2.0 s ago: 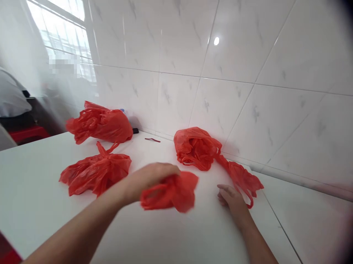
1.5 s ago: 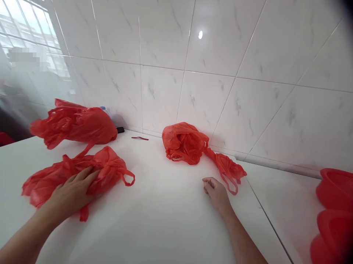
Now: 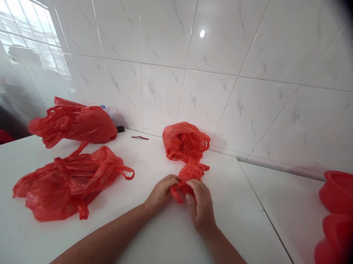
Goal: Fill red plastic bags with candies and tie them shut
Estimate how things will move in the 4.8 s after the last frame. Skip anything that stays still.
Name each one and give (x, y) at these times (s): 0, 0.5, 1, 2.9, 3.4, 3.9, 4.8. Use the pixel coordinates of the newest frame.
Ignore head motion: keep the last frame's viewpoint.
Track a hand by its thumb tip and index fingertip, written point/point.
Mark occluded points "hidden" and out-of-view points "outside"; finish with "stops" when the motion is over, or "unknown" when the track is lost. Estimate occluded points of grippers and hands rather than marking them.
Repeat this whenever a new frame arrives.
red plastic bag with loop handles: (183, 189) (173, 195) (162, 201) (200, 195) (182, 206) (182, 208) (192, 221)
small crumpled red plastic bag: (194, 169) (208, 166) (217, 164) (219, 167) stops

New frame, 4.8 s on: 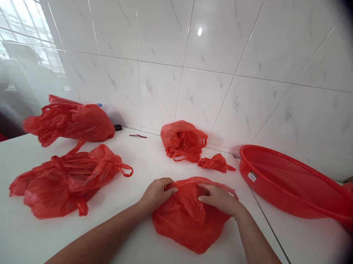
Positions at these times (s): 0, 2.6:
red plastic bag with loop handles: (190, 214) (182, 216)
left hand: (174, 188)/(174, 192) (171, 190)/(166, 197)
right hand: (200, 197)/(198, 187) outside/(269, 243)

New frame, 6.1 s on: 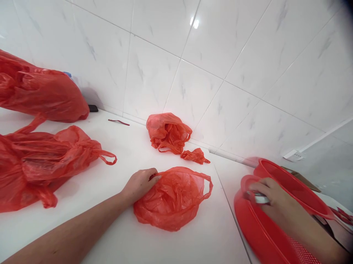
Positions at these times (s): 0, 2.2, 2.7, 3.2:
red, white and gold candy packet: (259, 198) (170, 182) stops

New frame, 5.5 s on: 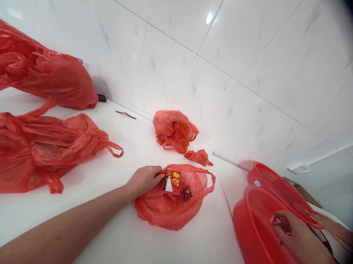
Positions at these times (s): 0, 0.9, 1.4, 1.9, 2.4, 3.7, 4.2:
red plastic bag with loop handles: (172, 198) (176, 202) (201, 192) (227, 200) (249, 220) (233, 222) (220, 222)
red, white and gold candy packet: (172, 182) (172, 182) (172, 182) (172, 182) (188, 198) hidden hidden
red candy packet with white pattern: (280, 221) (186, 194) (186, 194) (186, 194) hidden hidden hidden
left hand: (163, 173)/(158, 180) (163, 178)/(160, 180) (156, 161)/(156, 157) (160, 155)/(160, 149) (169, 165)/(169, 161) (180, 203)/(181, 210) (176, 198)/(175, 202)
right hand: (271, 212)/(274, 212) (204, 183)/(210, 176) (214, 187)/(212, 183) (238, 189)/(235, 190) (252, 192)/(245, 197) (195, 192)/(186, 201) (188, 206)/(189, 204)

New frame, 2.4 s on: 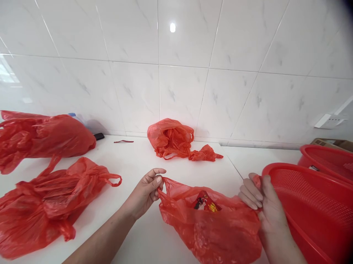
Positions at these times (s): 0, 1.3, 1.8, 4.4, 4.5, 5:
red plastic bag with loop handles: (211, 224) (204, 226) (199, 228) (51, 184) stops
small crumpled red plastic bag: (205, 154) (205, 154) (205, 154) (205, 154) (205, 154) (186, 174)
left hand: (163, 178)/(165, 173) (187, 214)/(191, 222) (183, 209)/(184, 214) unknown
right hand: (264, 176)/(257, 184) (197, 197)/(191, 210) (198, 215)/(197, 212) (197, 178)/(197, 167) (197, 171)/(200, 158) (191, 187)/(185, 186)

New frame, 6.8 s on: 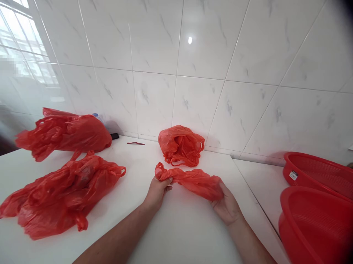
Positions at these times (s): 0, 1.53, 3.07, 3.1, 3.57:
small crumpled red plastic bag: (193, 182) (197, 187) (204, 190) (204, 191) (200, 200)
left hand: (173, 177)/(171, 175) (177, 185)/(176, 182) (179, 194)/(190, 188) (182, 198)/(195, 195) (180, 200)/(184, 199)
right hand: (216, 181)/(211, 177) (218, 181)/(216, 178) (203, 185)/(202, 192) unknown

